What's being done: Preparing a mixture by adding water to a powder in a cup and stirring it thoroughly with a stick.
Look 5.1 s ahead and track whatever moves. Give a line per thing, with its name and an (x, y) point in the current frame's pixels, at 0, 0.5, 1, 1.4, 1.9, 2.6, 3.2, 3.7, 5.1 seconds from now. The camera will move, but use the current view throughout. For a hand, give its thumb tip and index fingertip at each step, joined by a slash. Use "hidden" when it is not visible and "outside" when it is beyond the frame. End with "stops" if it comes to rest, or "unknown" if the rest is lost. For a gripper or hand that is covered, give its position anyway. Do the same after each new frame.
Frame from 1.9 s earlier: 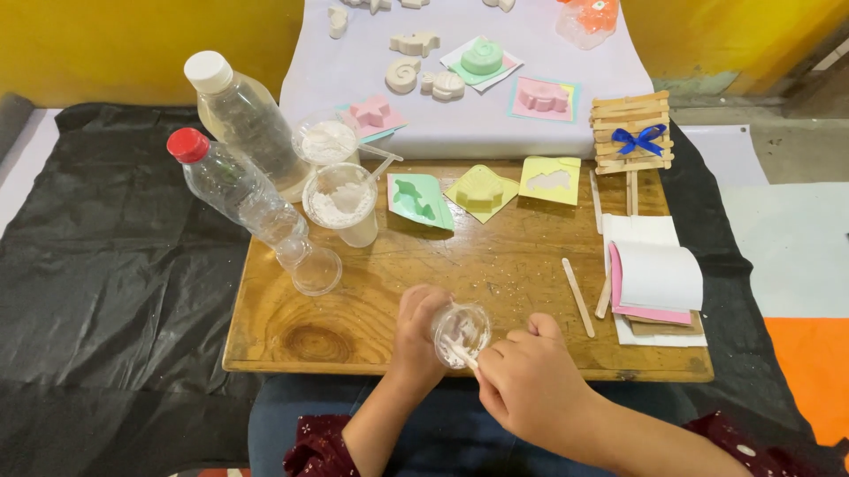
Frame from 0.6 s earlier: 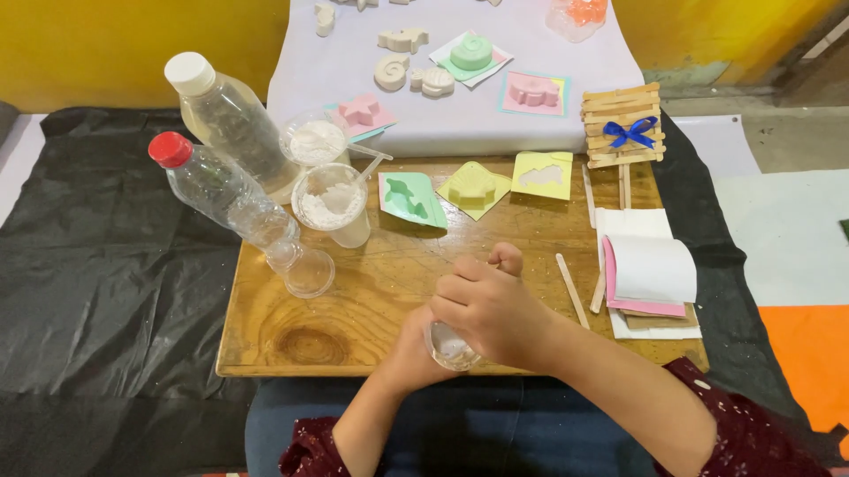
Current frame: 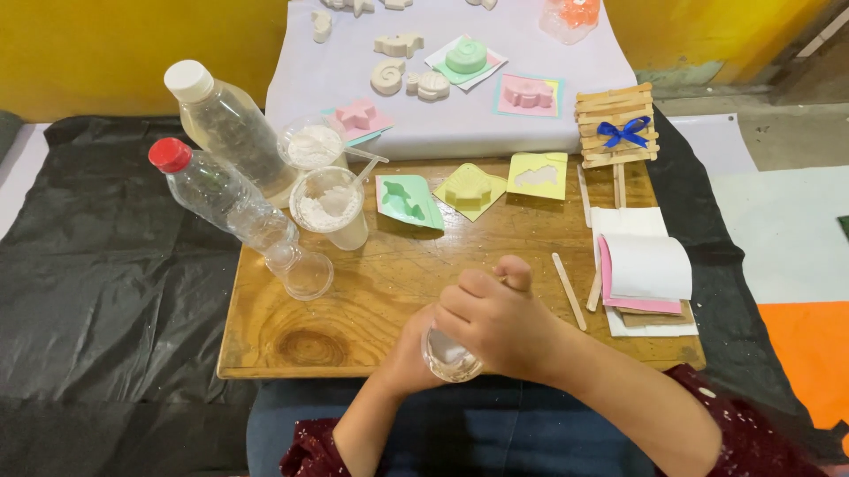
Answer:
clear plastic mixing cup: (452, 352) (443, 356) (448, 346) (445, 326) (454, 345) (458, 340) (452, 337) (422, 310) (378, 268)
wooden stirring stick: hidden hidden hidden hidden (461, 361) (478, 354) (461, 332) (426, 316) (391, 263)
left hand: (470, 347)/(456, 337) (477, 357)/(461, 342) (473, 343)/(466, 333) (473, 342)/(458, 342) (480, 350)/(475, 325) (467, 325)/(458, 311) (467, 325)/(455, 316) (439, 310)/(426, 293) (396, 270)/(372, 248)
right hand: (438, 311)/(451, 322) (489, 351)/(477, 386) (486, 368)/(461, 387) (464, 347)/(452, 358) (500, 345)/(484, 369) (502, 356)/(522, 364) (496, 323)/(484, 334) (469, 297)/(435, 308) (359, 174)/(354, 197)

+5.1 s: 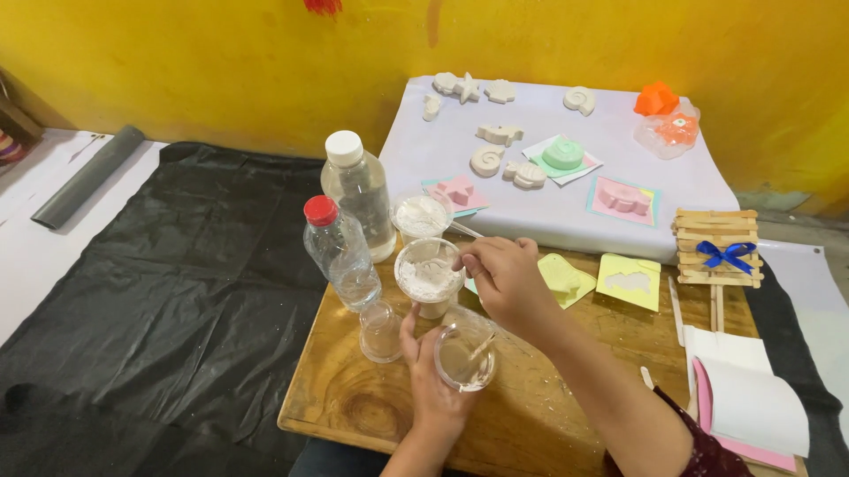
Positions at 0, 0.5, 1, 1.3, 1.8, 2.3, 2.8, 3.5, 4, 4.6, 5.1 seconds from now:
clear plastic spoon: (451, 265) (457, 264) (464, 265) (468, 265) (510, 310) (509, 344) (512, 370) (445, 275) (453, 269) (459, 271) (468, 268)
left hand: (486, 359)/(461, 330) (485, 366)/(461, 329) (485, 369)/(455, 332) (482, 364)/(454, 329) (484, 377)/(459, 336) (493, 383)/(469, 337) (488, 367)/(467, 343) (484, 364)/(455, 337) (486, 367)/(458, 329) stops
right hand: (470, 258)/(459, 277) (482, 245)/(465, 262) (509, 246)/(486, 256) (520, 246)/(497, 255) (582, 281)/(558, 293) (549, 332)/(528, 343) (557, 396)/(536, 410) (472, 266)/(464, 285) (477, 250)/(471, 274) (504, 247)/(487, 260) (525, 254)/(505, 266)

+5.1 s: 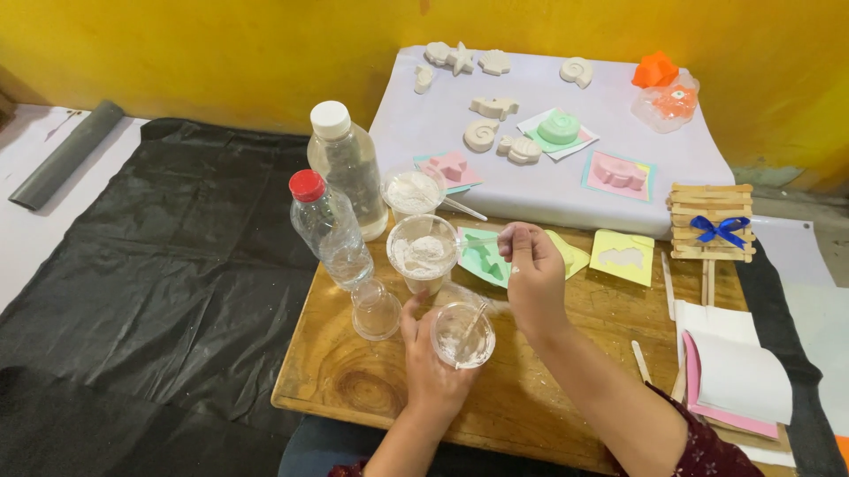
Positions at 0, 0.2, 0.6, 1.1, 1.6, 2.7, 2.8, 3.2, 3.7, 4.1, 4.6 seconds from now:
clear plastic mixing cup: (463, 333) (463, 332) (463, 335) (461, 335) (466, 332) (466, 329) (467, 329) (468, 332) (496, 361) (493, 364) (526, 407)
wooden stirring stick: (471, 329) (471, 328) (471, 333) (472, 324) (478, 324) (476, 324) (475, 325) (480, 320) (508, 358) (508, 356) (551, 406)
clear plastic spoon: (463, 245) (466, 245) (502, 294) (493, 360) (450, 246) (479, 244) (495, 258) (506, 352) (456, 246) stops
left hand: (484, 346)/(458, 308) (481, 351)/(458, 310) (481, 357)/(452, 308) (487, 351)/(451, 313) (488, 351)/(451, 306) (486, 352)/(455, 309) (487, 354)/(455, 309) (488, 357)/(457, 310) (515, 384)/(494, 337) (514, 384)/(494, 328) (547, 413)/(530, 377)
right hand: (521, 230)/(501, 243) (526, 230)/(508, 240) (581, 269)/(559, 285) (538, 413)/(530, 410) (480, 235)/(468, 251) (554, 226)/(531, 238) (577, 239)/(554, 252) (540, 383)/(531, 392) (497, 235)/(477, 249) (540, 278)/(517, 258) (561, 407)/(563, 399)

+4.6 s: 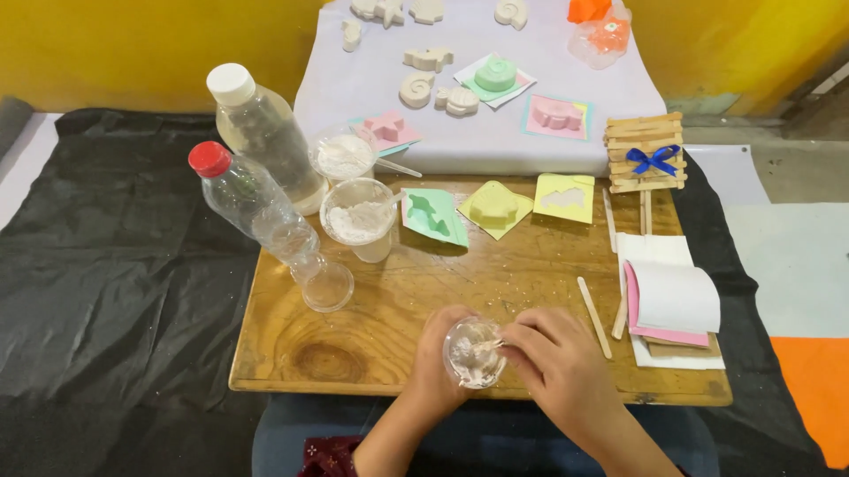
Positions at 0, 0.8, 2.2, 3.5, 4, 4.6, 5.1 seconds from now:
wooden stirring stick: (492, 347) (487, 347) (484, 350) hidden hidden (488, 353) (486, 364)
left hand: (493, 355)/(476, 324) (492, 354)/(483, 327) (494, 357)/(484, 321) (490, 348)/(476, 346) (488, 347)/(478, 331) (490, 355)/(484, 326) (495, 360)/(490, 344)
right hand: (501, 346)/(503, 338) (507, 342)/(517, 357) (506, 327)/(498, 332) (497, 345)/(483, 356) (491, 337)/(490, 349) (525, 345)/(517, 359) (515, 355)/(511, 363)

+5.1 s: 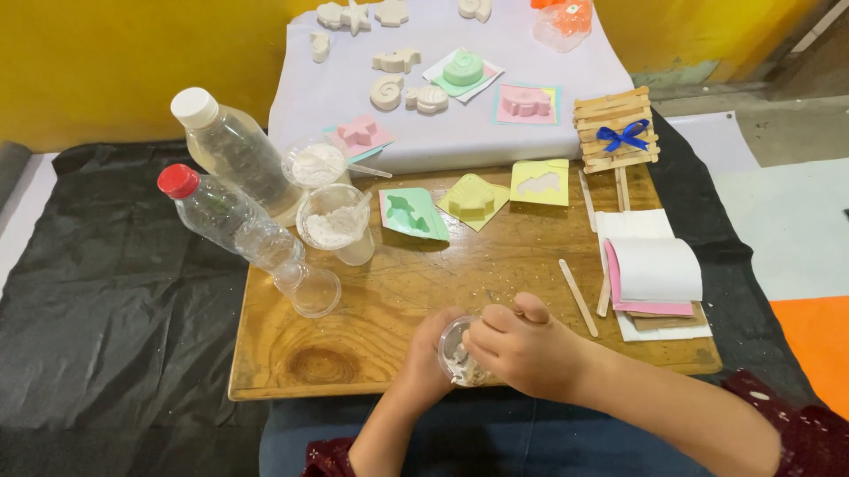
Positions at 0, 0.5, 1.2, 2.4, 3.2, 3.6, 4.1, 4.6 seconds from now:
wooden stirring stick: (463, 350) (469, 354) hidden (470, 353) (482, 342) (482, 368) (468, 361) (478, 345)
right hand: (489, 339)/(488, 347) (500, 339)/(498, 351) (486, 340)/(490, 343) (493, 352)/(487, 360) (514, 356)/(512, 366) (506, 375)/(518, 393) (503, 350)/(501, 375) (519, 319)/(515, 344)

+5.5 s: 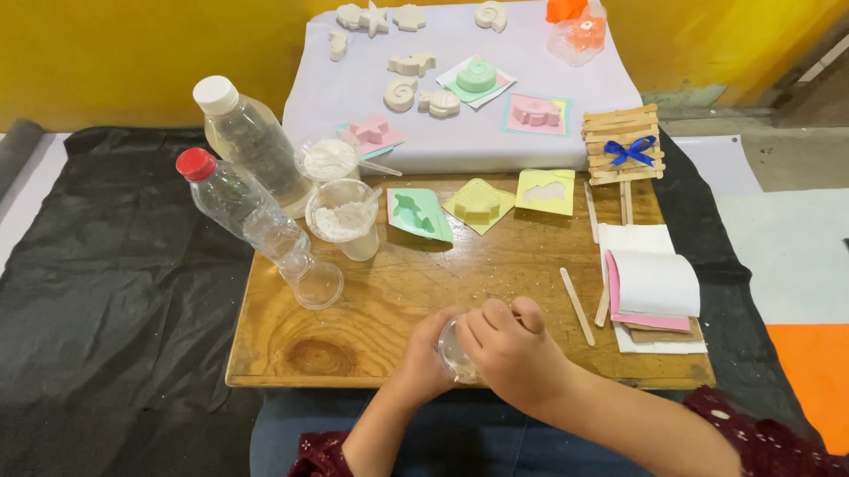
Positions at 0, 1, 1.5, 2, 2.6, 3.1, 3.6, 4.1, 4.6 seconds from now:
right hand: (484, 327)/(480, 346) (476, 360)/(460, 343) (475, 352)/(469, 357) (494, 340)/(489, 358) (466, 344)/(463, 349) (466, 346)/(473, 355) (493, 343)/(489, 365) (501, 327)/(501, 356) (491, 332)/(490, 351)

